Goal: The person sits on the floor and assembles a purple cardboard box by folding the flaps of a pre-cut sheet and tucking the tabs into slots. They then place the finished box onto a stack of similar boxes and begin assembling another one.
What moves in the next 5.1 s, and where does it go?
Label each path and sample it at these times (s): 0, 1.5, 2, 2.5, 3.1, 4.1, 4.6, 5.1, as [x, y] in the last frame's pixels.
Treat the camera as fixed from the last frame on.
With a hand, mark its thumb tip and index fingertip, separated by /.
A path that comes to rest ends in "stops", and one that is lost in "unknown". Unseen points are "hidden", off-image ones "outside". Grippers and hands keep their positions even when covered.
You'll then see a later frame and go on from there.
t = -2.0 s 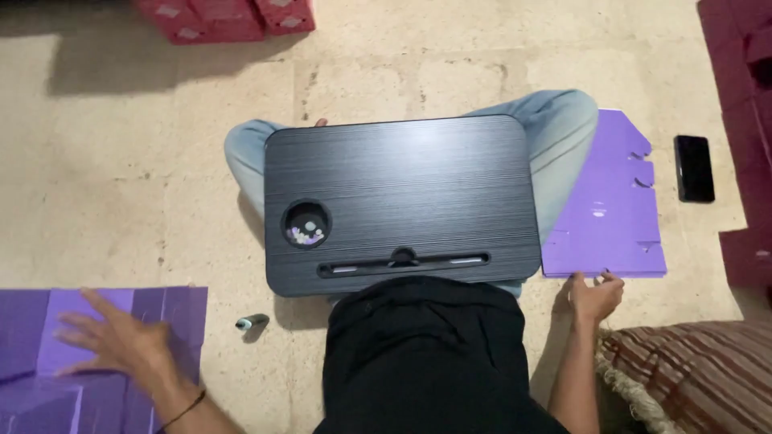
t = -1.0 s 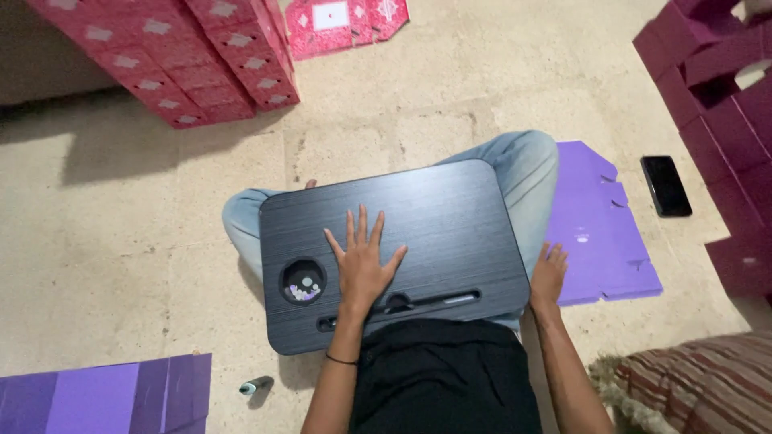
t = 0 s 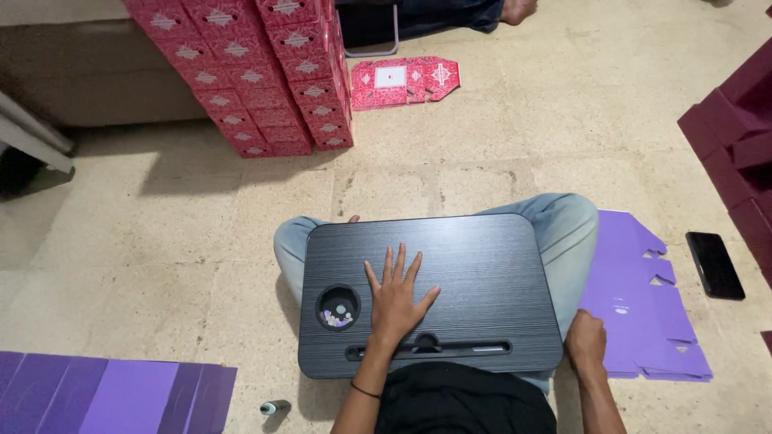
purple pre-cut cardboard box sheet: [630, 297] [712, 227] [535, 232] [458, 250] [421, 268] [406, 272] [399, 270] [397, 269]
left hand: [440, 288]/[420, 252] [440, 290]/[421, 254] [423, 307]/[438, 280] [410, 281]/[389, 302] [336, 287]/[326, 275] [471, 315]/[471, 283] [468, 292]/[471, 281] [494, 254]/[494, 250]
right hand: [574, 323]/[571, 331] outside/[749, 274] [555, 308]/[558, 308] [475, 316]/[474, 315] [515, 301]/[524, 287] [502, 279]/[516, 266] [469, 289]/[495, 258] [501, 269]/[506, 252]

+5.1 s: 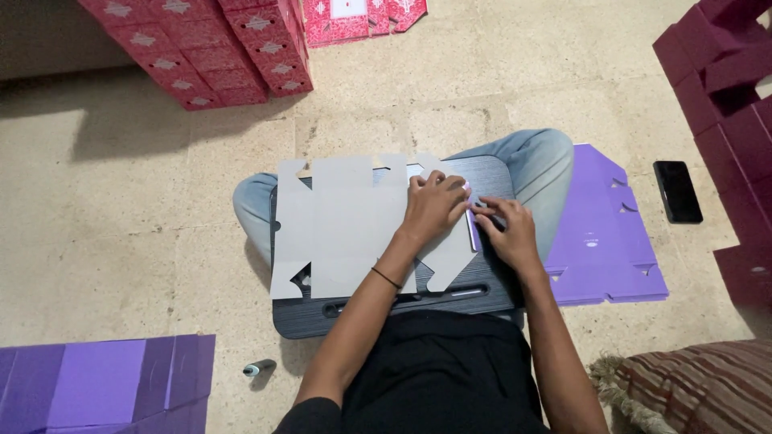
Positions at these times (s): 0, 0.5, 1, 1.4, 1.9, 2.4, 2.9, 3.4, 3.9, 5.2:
purple pre-cut cardboard box sheet: [368, 225] [368, 226] [368, 227] [369, 228] [368, 227] [370, 228] [384, 226] [370, 225] stops
left hand: [468, 203]/[467, 198] [468, 204]/[466, 200] [468, 204]/[467, 196] [471, 203]/[465, 183] [443, 181]/[443, 162] [427, 173]/[419, 146] [488, 202]/[515, 186] [459, 157]/[446, 151] [444, 196]/[446, 190] [446, 262]/[438, 214]
right hand: [476, 217]/[480, 199] [472, 221]/[484, 222] [476, 250]/[488, 248] [476, 229]/[480, 220] [471, 204]/[469, 189] [467, 211]/[465, 190] [460, 217]/[465, 189] [462, 214]/[467, 187] [460, 212]/[469, 187] [448, 212]/[464, 185]

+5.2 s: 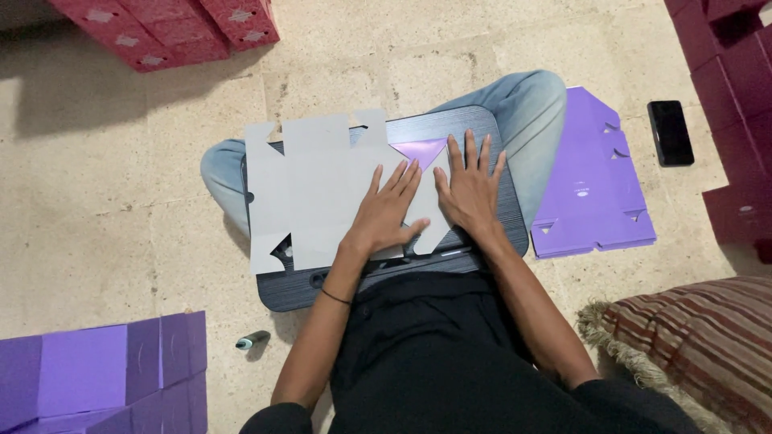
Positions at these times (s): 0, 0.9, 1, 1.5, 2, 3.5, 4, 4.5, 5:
purple pre-cut cardboard box sheet: [347, 187] [346, 194] [346, 193] [347, 192] [346, 195] [382, 185] [381, 183] [380, 172] [378, 176]
left hand: [433, 222]/[423, 171] [438, 224]/[424, 185] [435, 227]/[424, 183] [426, 198]/[424, 182] [411, 208]/[427, 191] [426, 259]/[413, 216] [423, 222]/[413, 217] [395, 203]/[394, 183] [407, 209]/[403, 204]
right hand: [434, 169]/[449, 138] [452, 205]/[454, 168] [452, 206]/[455, 170] [448, 209]/[453, 175] [457, 205]/[454, 168] [484, 196]/[490, 199] [451, 210]/[441, 205] [430, 210]/[432, 187] [424, 202]/[431, 191]

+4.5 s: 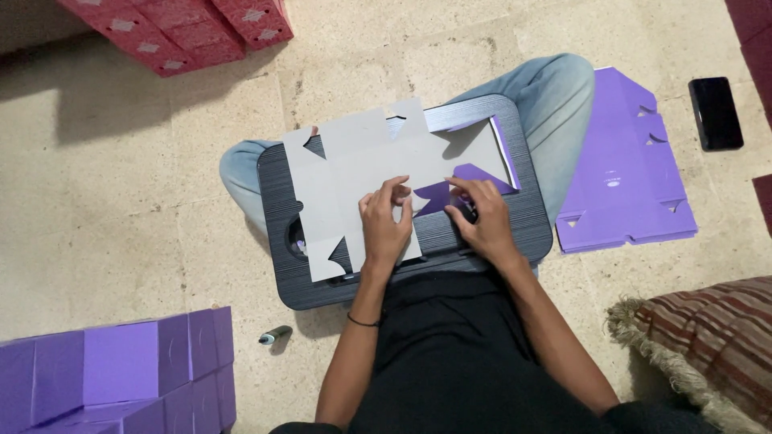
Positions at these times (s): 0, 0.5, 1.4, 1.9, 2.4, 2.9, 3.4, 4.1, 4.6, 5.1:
purple pre-cut cardboard box sheet: [393, 171] [391, 175] [391, 176] [399, 183] [385, 184] [382, 182] [381, 183] [394, 186] [399, 180] [394, 186]
left hand: [410, 202]/[408, 182] [422, 208]/[418, 203] [419, 203]/[420, 187] [412, 120]/[413, 101] [423, 172]/[429, 157] [427, 172]/[432, 143] [426, 169]/[431, 140] [370, 162]/[366, 138] [412, 187]/[382, 156] [414, 175]/[384, 146]
right hand: [446, 208]/[448, 185] [440, 200]/[447, 189] [432, 204]/[438, 182] stops

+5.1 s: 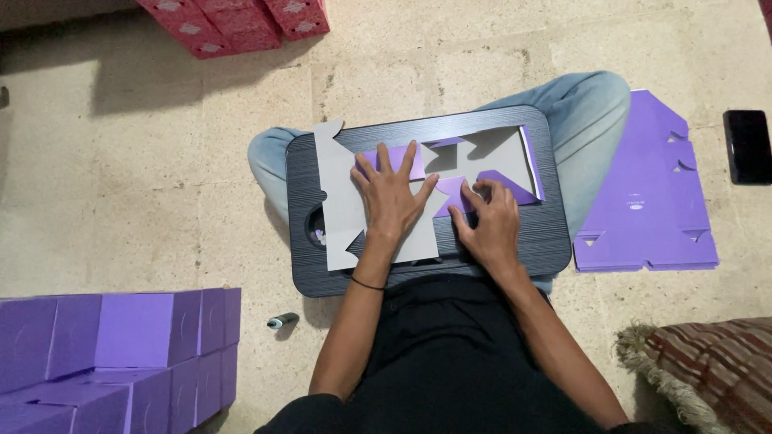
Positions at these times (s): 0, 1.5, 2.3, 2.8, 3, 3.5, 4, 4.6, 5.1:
purple pre-cut cardboard box sheet: [417, 183] [461, 172] [462, 172] [463, 171] [492, 174] [515, 170] [515, 166] [514, 168] [517, 177]
left hand: [439, 174]/[412, 143] [409, 195]/[426, 171] [422, 204]/[422, 177] [413, 201]/[407, 165] [400, 180]/[370, 128] [401, 170]/[394, 121] [407, 195]/[414, 172] [418, 190]/[419, 159] [417, 273]/[416, 200]
right hand: [451, 209]/[462, 187] [470, 228]/[462, 223] [440, 209]/[473, 196] [457, 208]/[478, 189] [480, 212]/[500, 190] [497, 219]/[477, 206] [498, 216]/[476, 207] [477, 212]/[478, 207] [457, 222]/[463, 214]

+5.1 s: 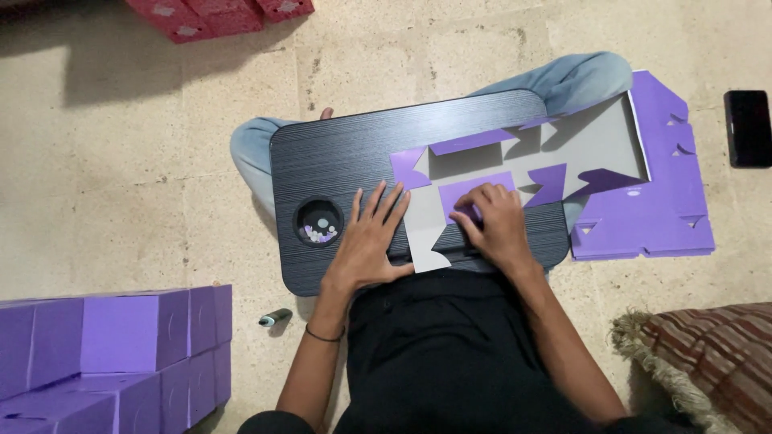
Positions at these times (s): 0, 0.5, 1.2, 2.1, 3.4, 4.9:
purple pre-cut cardboard box sheet: [515, 166] [513, 166] [512, 167] [512, 165] [372, 156] [366, 157]
left hand: [413, 269]/[410, 194] [413, 215]/[397, 176] [413, 214]/[407, 183] [441, 143]/[437, 134] [405, 206]/[397, 198] [404, 177]/[400, 197]
right hand: [453, 215]/[460, 207] [432, 222]/[440, 207] [427, 221]/[442, 209] [432, 229]/[440, 220] [473, 199]/[475, 192] [466, 175]/[466, 161]

